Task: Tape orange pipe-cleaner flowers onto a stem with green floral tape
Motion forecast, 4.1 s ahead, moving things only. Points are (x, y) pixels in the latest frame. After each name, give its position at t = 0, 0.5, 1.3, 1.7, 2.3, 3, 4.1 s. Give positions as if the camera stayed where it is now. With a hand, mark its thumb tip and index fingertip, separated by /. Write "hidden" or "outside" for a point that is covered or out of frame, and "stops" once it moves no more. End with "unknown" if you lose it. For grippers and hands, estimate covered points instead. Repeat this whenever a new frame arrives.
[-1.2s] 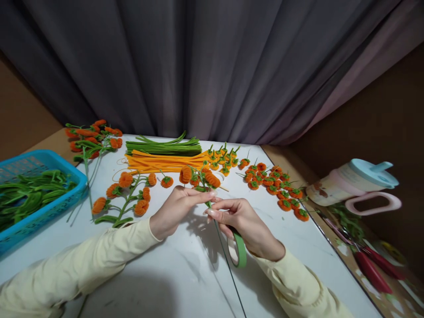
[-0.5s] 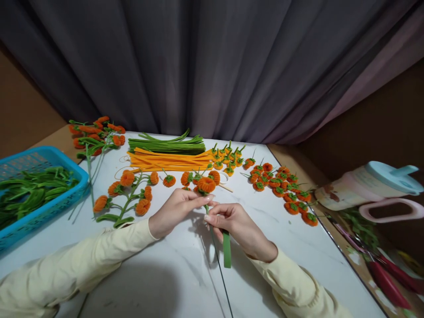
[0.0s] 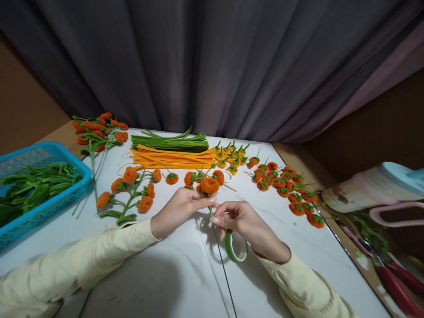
green floral tape roll: (236, 246) (225, 237) (229, 234) (235, 239) (247, 247) (253, 253) (244, 248)
left hand: (219, 200)/(221, 205) (215, 202)/(201, 218) (214, 207)/(208, 220) (215, 209)/(207, 221) (215, 209)/(209, 221) (214, 209)/(202, 221) (211, 209)/(221, 206)
right hand: (209, 219)/(218, 223) (200, 223)/(214, 226) (210, 223)/(215, 228) (212, 225)/(218, 241) (214, 222)/(219, 230) (206, 225)/(212, 230) (214, 216)/(211, 226)

